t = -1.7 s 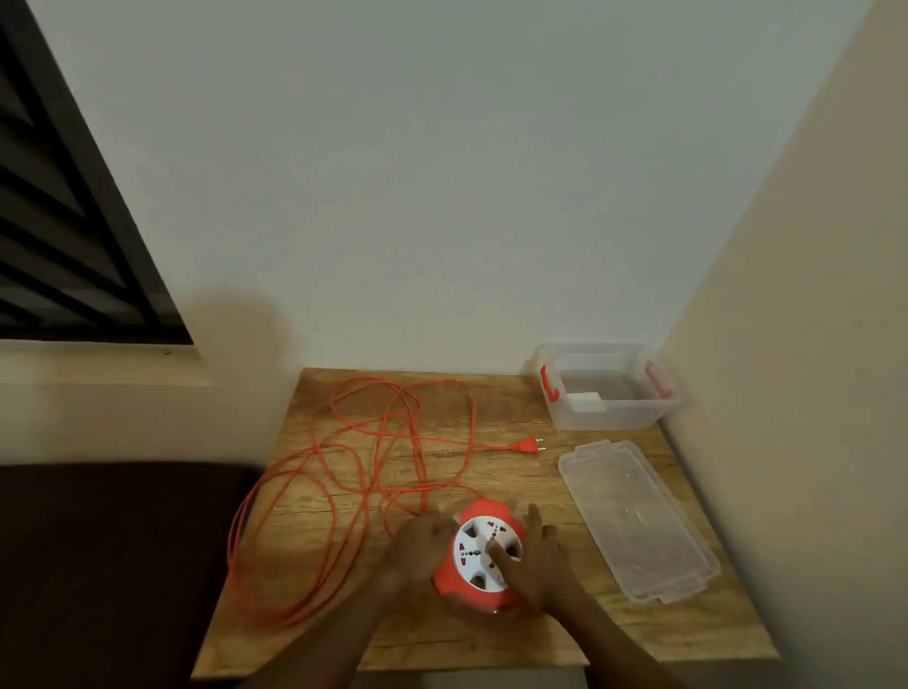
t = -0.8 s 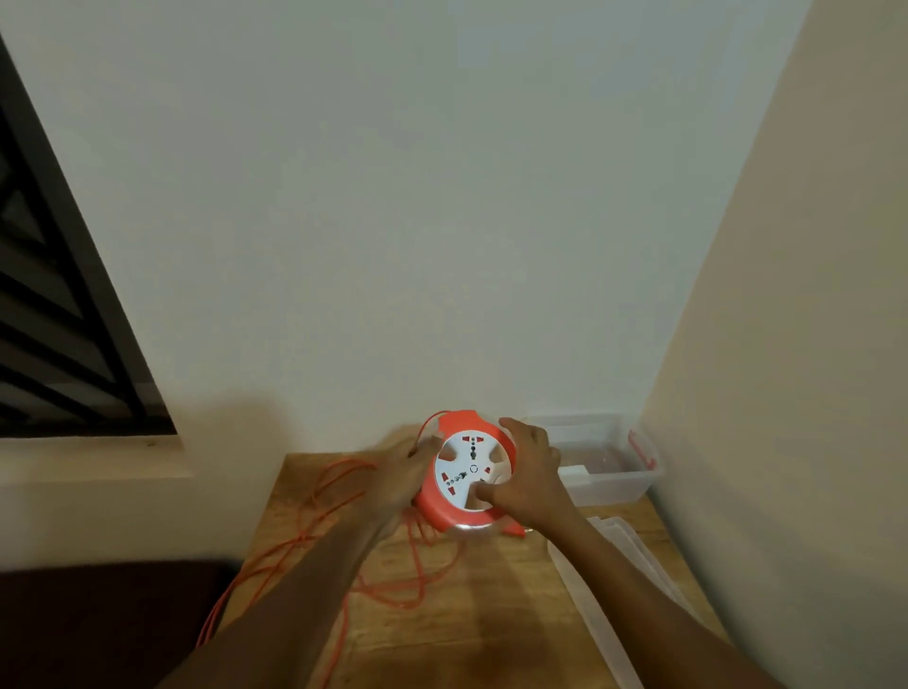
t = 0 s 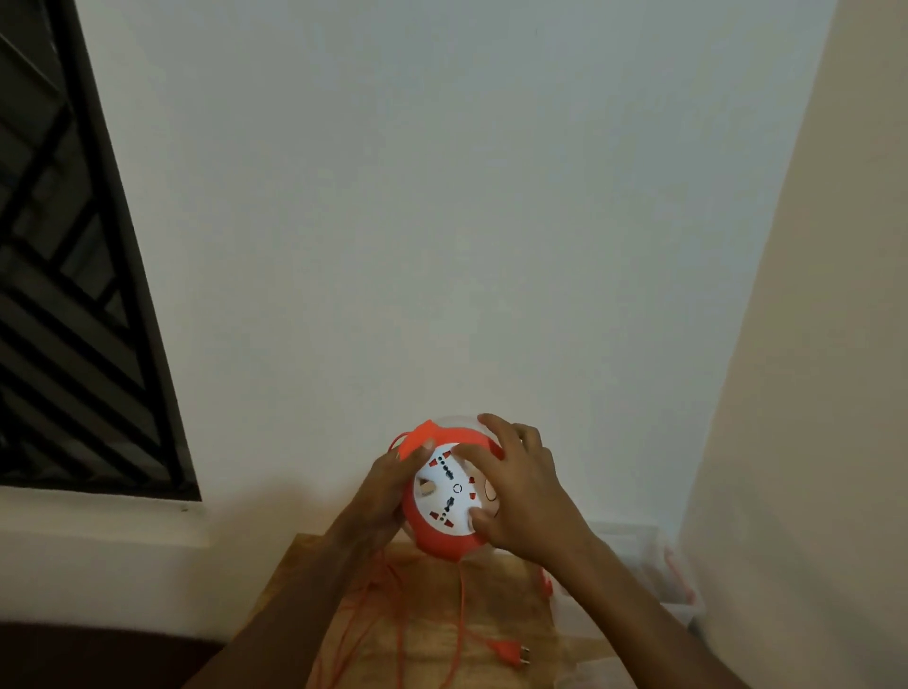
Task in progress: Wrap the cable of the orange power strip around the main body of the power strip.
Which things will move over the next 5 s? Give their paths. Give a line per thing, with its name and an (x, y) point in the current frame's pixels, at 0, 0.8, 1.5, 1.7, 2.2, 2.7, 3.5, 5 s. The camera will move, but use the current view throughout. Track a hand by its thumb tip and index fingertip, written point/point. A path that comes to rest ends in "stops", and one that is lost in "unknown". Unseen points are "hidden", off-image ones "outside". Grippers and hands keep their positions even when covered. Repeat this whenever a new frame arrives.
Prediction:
round orange and white power strip with cable: (455, 487) (429, 488) (435, 475) (425, 485) (417, 510) (426, 501) (432, 512) (426, 501)
left hand: (435, 443)/(448, 441) (414, 429)/(430, 434) (411, 417)/(424, 429) (404, 425)/(421, 440) (414, 443)/(427, 456) (411, 437)/(426, 454) (422, 447)/(435, 458) (421, 434)/(435, 444)
right hand: (466, 515)/(457, 446) (444, 515)/(409, 471) (423, 494)/(438, 445) (427, 527)/(407, 487) (404, 516)/(432, 477) (403, 517)/(403, 498) (422, 491)/(446, 473) (431, 535)/(409, 475)

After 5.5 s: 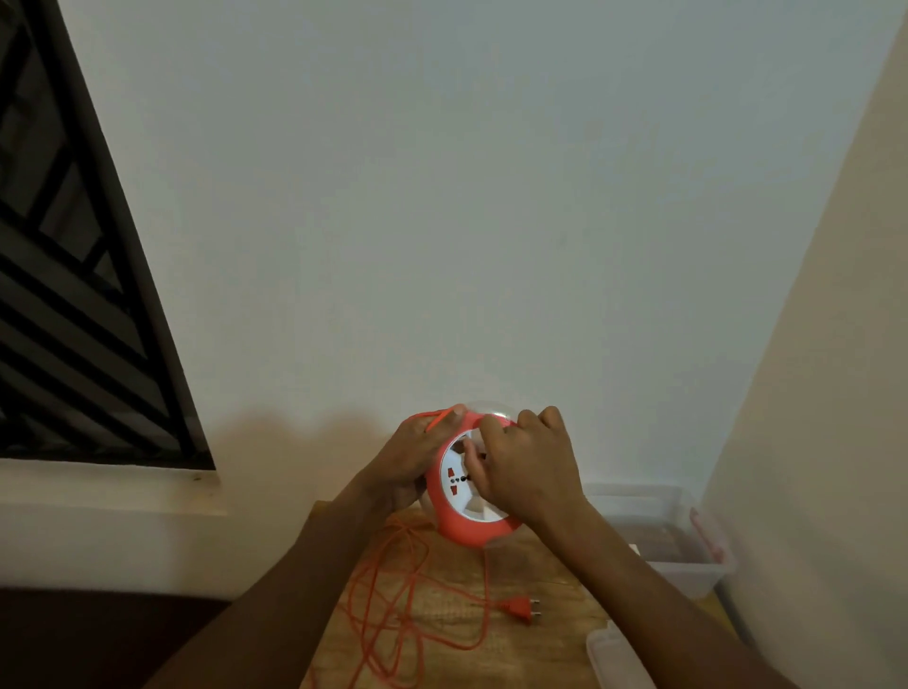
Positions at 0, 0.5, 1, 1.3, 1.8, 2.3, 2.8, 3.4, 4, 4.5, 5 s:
round orange and white power strip with cable: (474, 476) (457, 477) (472, 477) (461, 475) (461, 473) (453, 464) (466, 468) (455, 460) (459, 460) (456, 463) (465, 455)
left hand: (465, 411)/(478, 428) (446, 408)/(461, 426) (462, 410)/(474, 424) (450, 406)/(461, 422) (450, 404)/(461, 413) (441, 399)/(453, 412) (458, 403)/(470, 414) (443, 401)/(455, 409) (448, 401)/(457, 409) (451, 401)/(462, 410) (453, 394)/(463, 402)
right hand: (471, 449)/(496, 450) (469, 524)/(451, 467) (475, 482)/(486, 451) (458, 496)/(452, 461) (458, 453)/(485, 427) (454, 485)/(455, 448) (455, 449)/(488, 423) (455, 486)/(454, 446) (459, 431)/(487, 412) (452, 484)/(462, 429) (472, 421)/(495, 415)

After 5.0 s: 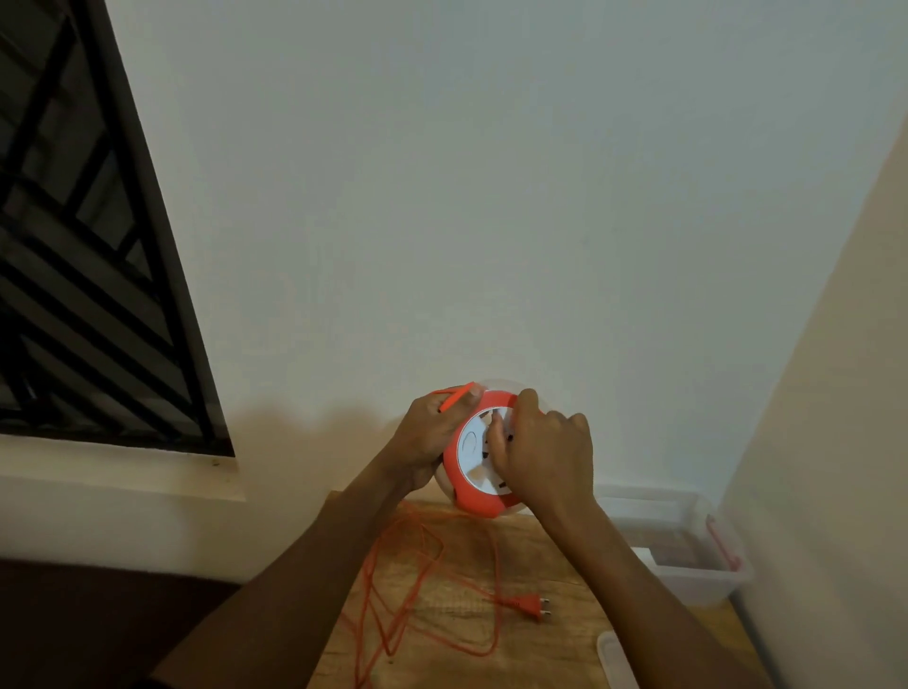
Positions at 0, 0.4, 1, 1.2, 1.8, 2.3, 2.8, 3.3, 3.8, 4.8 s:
right hand: (493, 416)/(516, 411) (475, 475)/(474, 410) (492, 426)/(515, 421) (488, 441)/(501, 415) (485, 416)/(516, 402) (479, 470)/(477, 419) (479, 420)/(515, 404) (482, 471)/(478, 406) (480, 413)/(511, 398) (469, 459)/(488, 403)

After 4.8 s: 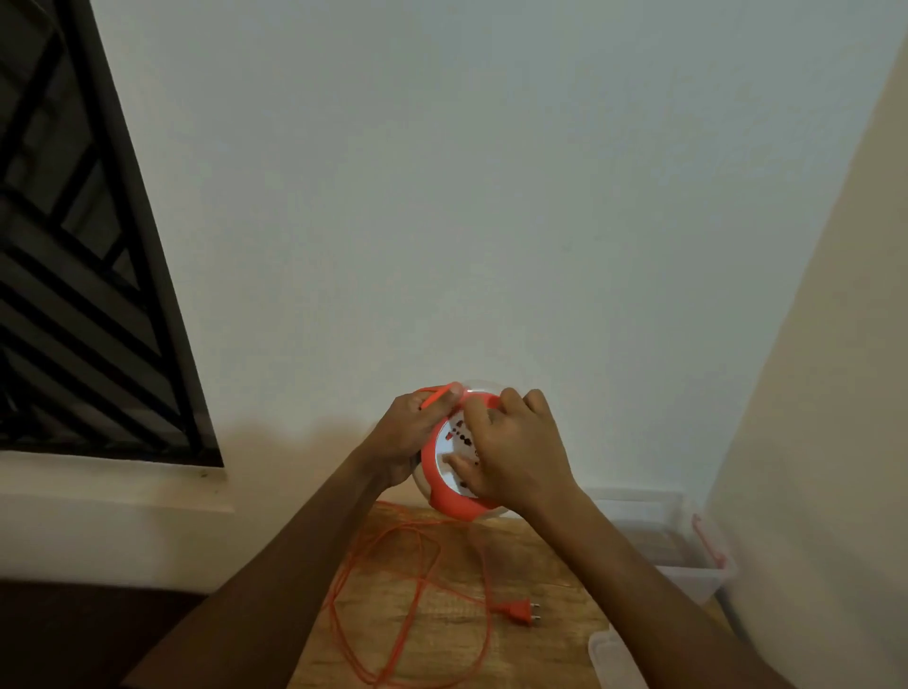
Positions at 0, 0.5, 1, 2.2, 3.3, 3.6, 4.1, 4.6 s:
right hand: (457, 463)/(476, 407) (480, 440)/(498, 426) (469, 496)/(472, 425) (463, 461)/(486, 412) (459, 447)/(491, 414) (479, 451)/(489, 429) (469, 493)/(461, 436) (468, 438)/(496, 427)

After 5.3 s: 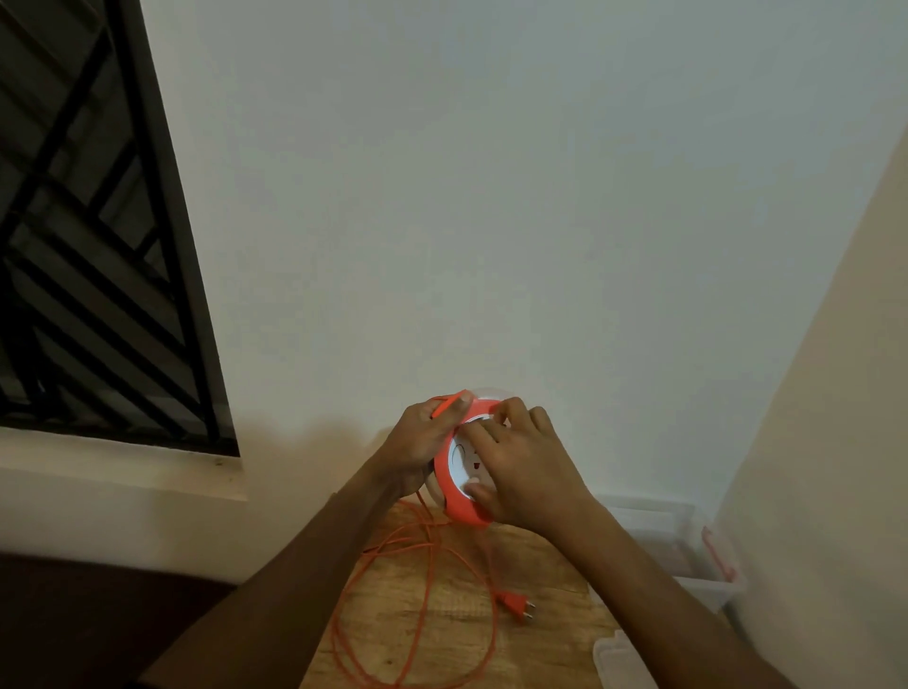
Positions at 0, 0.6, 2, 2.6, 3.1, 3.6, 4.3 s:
right hand: (476, 491)/(474, 438) (498, 452)/(507, 440) (478, 493)/(475, 441) (481, 437)/(509, 442) (472, 495)/(471, 450) (470, 448)/(505, 440) (472, 516)/(466, 451)

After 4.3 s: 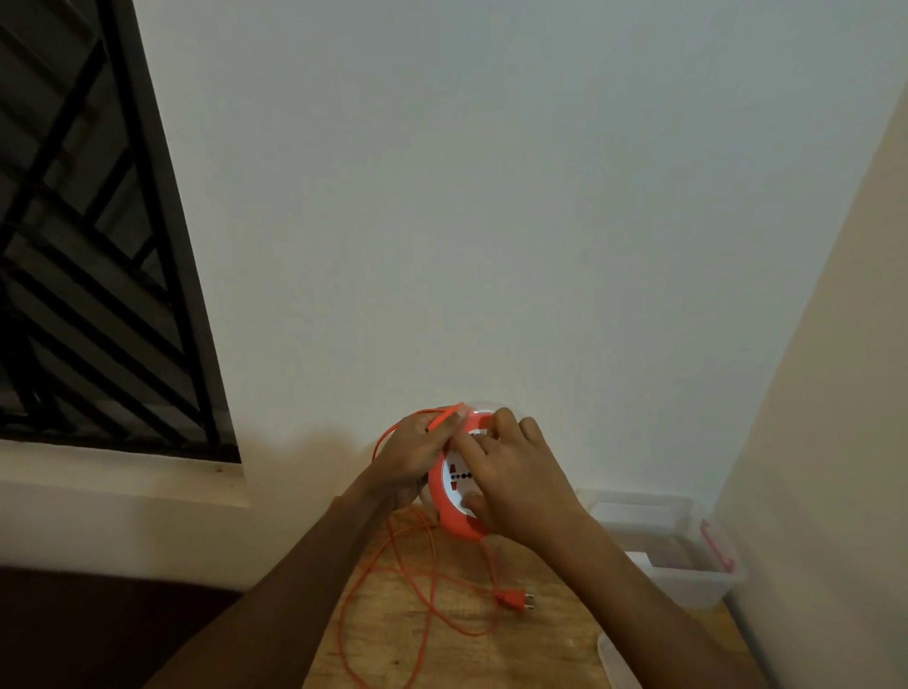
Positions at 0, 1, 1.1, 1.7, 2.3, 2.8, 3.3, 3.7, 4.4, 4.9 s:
round orange and white power strip with cable: (470, 470) (476, 454) (479, 454) (484, 446) (482, 453) (492, 450) (484, 449) (487, 450) (493, 449) (495, 453)
left hand: (461, 405)/(472, 415) (461, 390)/(471, 394) (463, 389)/(473, 392) (469, 383)/(479, 391) (470, 387)/(478, 393) (479, 389)/(487, 394) (470, 388)/(479, 391) (475, 390)/(482, 395) (477, 388)/(484, 391) (483, 390)/(489, 393)
right hand: (476, 514)/(469, 450) (479, 462)/(491, 428) (480, 485)/(473, 440) (496, 431)/(511, 431) (469, 454)/(492, 418) (496, 412)/(510, 419) (481, 463)/(489, 418) (480, 425)/(513, 402) (485, 472)/(494, 426) (488, 425)/(520, 405)

